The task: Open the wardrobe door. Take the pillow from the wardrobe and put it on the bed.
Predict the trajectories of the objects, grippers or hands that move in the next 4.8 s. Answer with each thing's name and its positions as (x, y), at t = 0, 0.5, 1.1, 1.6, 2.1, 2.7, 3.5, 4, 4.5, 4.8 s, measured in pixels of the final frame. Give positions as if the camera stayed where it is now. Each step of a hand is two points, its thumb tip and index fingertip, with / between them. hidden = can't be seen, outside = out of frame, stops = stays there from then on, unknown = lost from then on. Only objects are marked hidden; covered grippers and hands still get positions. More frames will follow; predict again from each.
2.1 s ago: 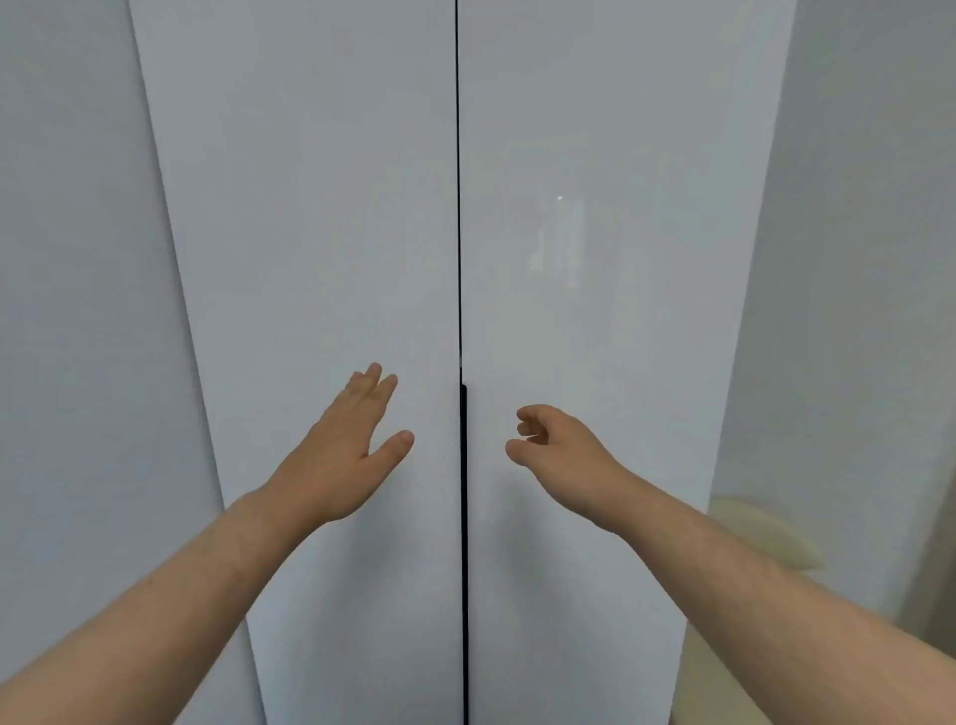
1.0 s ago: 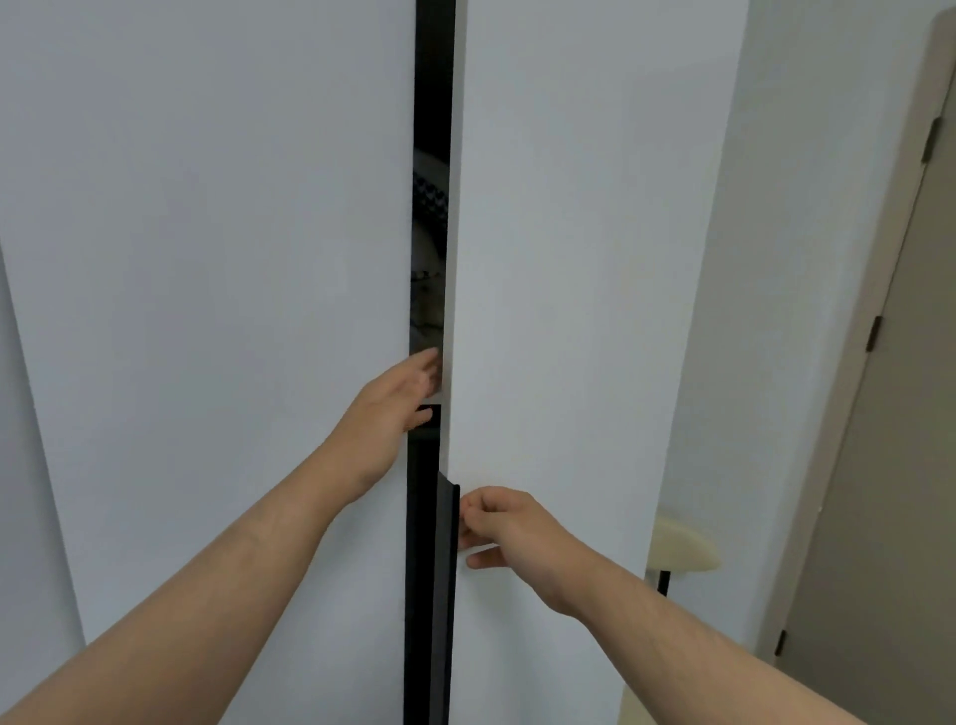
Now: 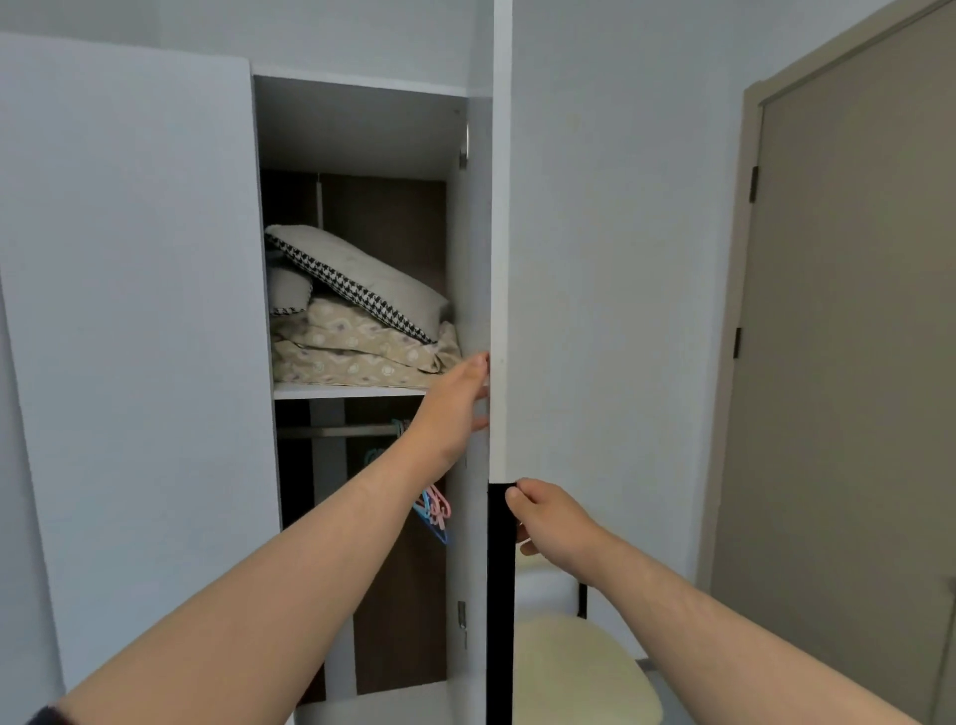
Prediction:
white wardrobe door with black handle: (490, 374) (499, 363) (594, 277) stops
plain white wardrobe door: (149, 389) (149, 389) (149, 389) (146, 335) (140, 294) (52, 297) outside outside stops
left hand: (483, 351)/(512, 346) (432, 443)/(433, 402) (245, 400)/(221, 358) (277, 359)/(241, 320) (261, 371)/(225, 321) (105, 385)/(83, 322) outside outside (36, 315)/(31, 269) (223, 288)/(211, 251)
right hand: (510, 487)/(510, 515) (521, 470)/(506, 438) (316, 419)/(314, 389) (322, 408)/(316, 387) (322, 409)/(322, 390) (99, 325)/(65, 327) outside outside (205, 312)/(219, 301) (341, 299)/(355, 289)

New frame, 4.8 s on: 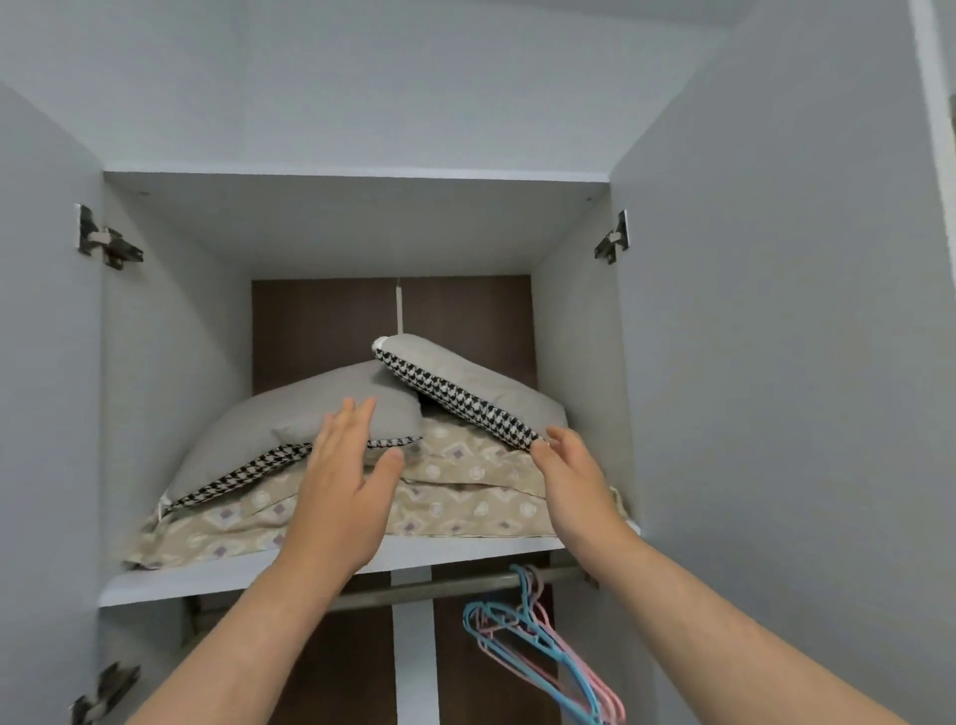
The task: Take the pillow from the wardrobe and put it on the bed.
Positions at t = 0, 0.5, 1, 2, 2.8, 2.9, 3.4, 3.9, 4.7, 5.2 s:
gray pillow with houndstooth trim: (472, 389) (472, 389) (471, 391) (471, 415) (464, 398) (464, 413) (455, 482) outside hidden hidden
left hand: (398, 441)/(372, 387) (445, 382)/(425, 351) (457, 335)/(429, 308) (432, 368)/(416, 366) (390, 351)/(359, 366) (379, 362)/(344, 379) (297, 466)/(266, 474) (102, 684)/(66, 696) unknown
right hand: (538, 437)/(540, 418) (547, 440)/(562, 434) (530, 387)/(555, 393) (521, 404)/(535, 417) (550, 377)/(568, 380) (556, 389)/(576, 394) (581, 439)/(634, 446) outside unknown

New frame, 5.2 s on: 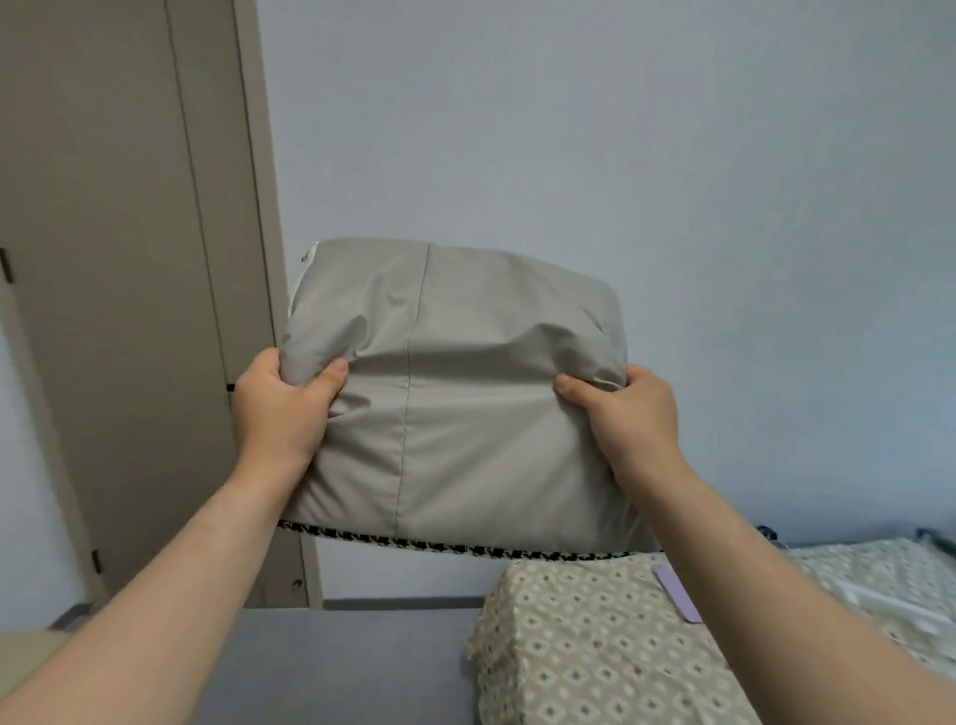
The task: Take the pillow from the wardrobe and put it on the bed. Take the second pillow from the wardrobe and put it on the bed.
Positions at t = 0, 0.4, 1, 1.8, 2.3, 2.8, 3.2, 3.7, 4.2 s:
gray pillow with houndstooth trim: (456, 396) (568, 390) (737, 537) outside outside outside outside hidden hidden
left hand: (342, 361)/(314, 376) (515, 357)/(499, 363) (706, 491)/(693, 488) outside/(650, 717) (700, 686)/(700, 667) (814, 595)/(864, 597) outside unknown
right hand: (558, 379)/(581, 387) (633, 392)/(657, 410) (805, 576)/(838, 617) outside outside outside unknown

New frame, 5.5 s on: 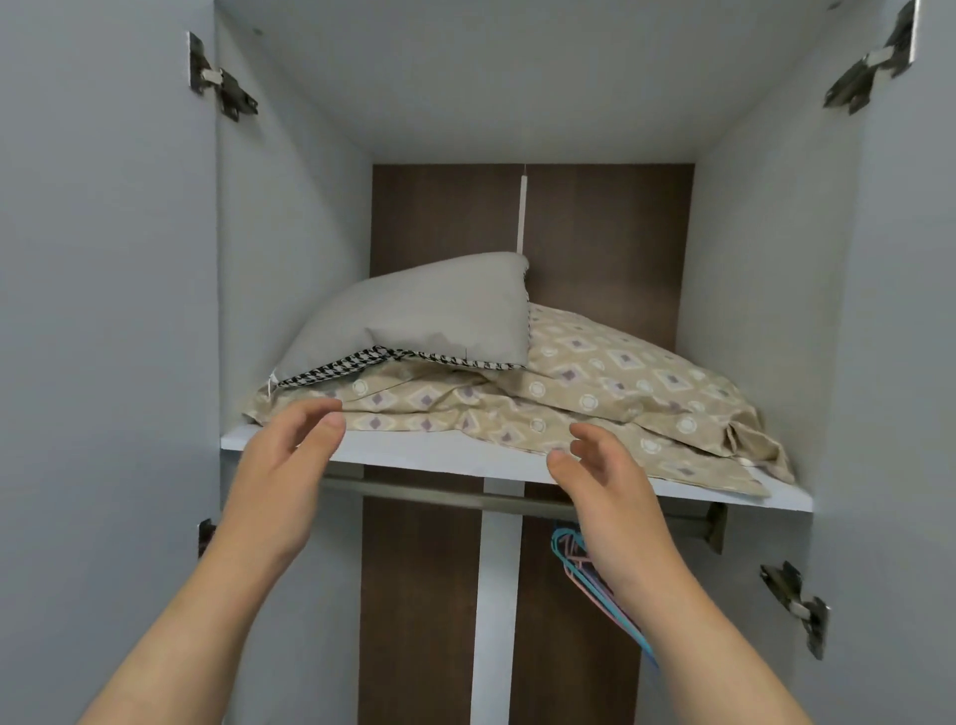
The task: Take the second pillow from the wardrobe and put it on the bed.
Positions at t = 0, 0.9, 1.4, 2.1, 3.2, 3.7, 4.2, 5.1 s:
gray pillow with houndstooth trim: (415, 318) (414, 324) (421, 338) (461, 294) (593, 720) outside hidden hidden
left hand: (335, 418)/(351, 401) (353, 283)/(337, 297) (374, 317)/(342, 334) (388, 279)/(359, 288) (377, 669)/(328, 642) outside unknown
right hand: (551, 446)/(566, 412) (440, 252)/(484, 267) (443, 302)/(497, 305) (491, 269)/(533, 258) outside unknown

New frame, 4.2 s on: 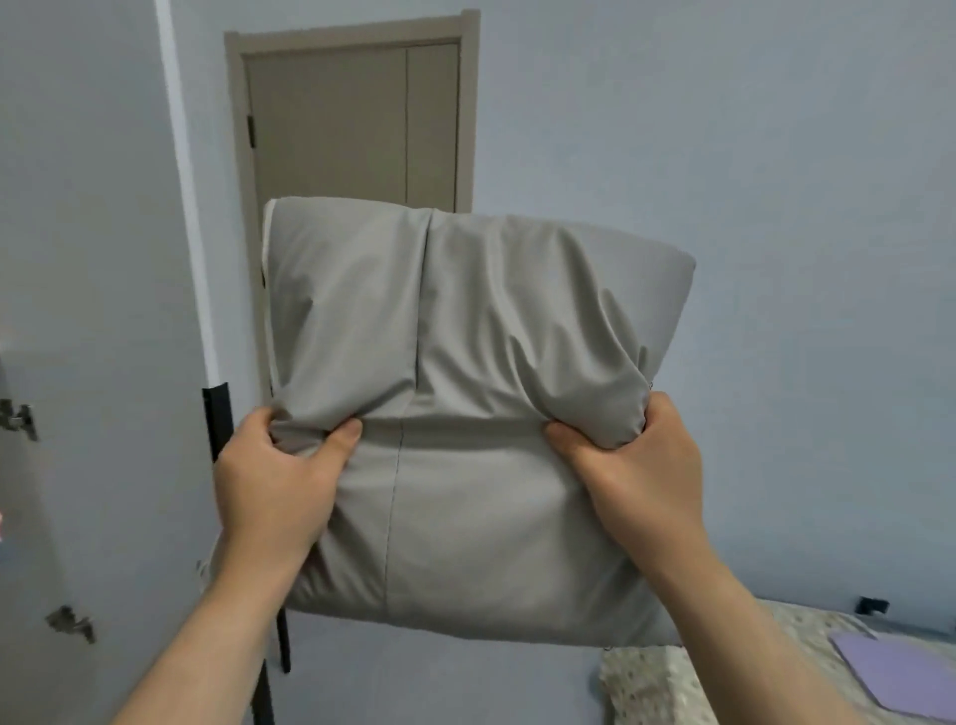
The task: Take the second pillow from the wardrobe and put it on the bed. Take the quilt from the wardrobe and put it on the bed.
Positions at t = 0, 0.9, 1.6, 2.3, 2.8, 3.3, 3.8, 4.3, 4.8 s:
gray pillow with houndstooth trim: (460, 422) outside outside outside outside outside hidden hidden hidden
left hand: (357, 419)/(309, 416) outside outside outside outside unknown
right hand: (550, 425)/(604, 412) outside outside outside unknown

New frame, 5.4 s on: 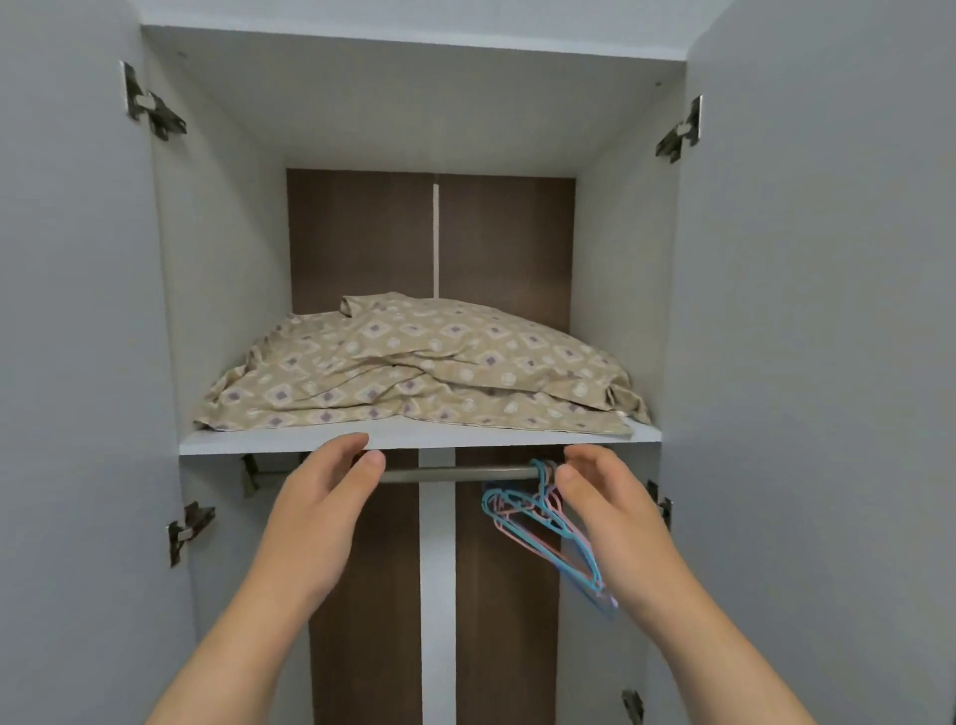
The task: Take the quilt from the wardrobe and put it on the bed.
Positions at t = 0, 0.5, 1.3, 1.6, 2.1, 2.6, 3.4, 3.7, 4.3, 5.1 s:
beige diamond-patterned pillow (quilt): (463, 356) (463, 356) (463, 356) (491, 356) (484, 362) (484, 356) (445, 359) (441, 383) outside hidden
left hand: (374, 448)/(372, 420) (471, 376)/(455, 355) (469, 292)/(439, 284) (468, 300)/(431, 303) (450, 322)/(417, 320) (432, 304)/(423, 323) (370, 312)/(352, 345) (357, 331)/(337, 371) (453, 535)/(391, 605) unknown
right hand: (558, 465)/(558, 444) (599, 389)/(604, 377) (557, 326)/(576, 323) (557, 324)/(582, 343) (540, 346)/(560, 360) (547, 329)/(563, 341) (535, 331)/(561, 344) (553, 357)/(590, 369) unknown

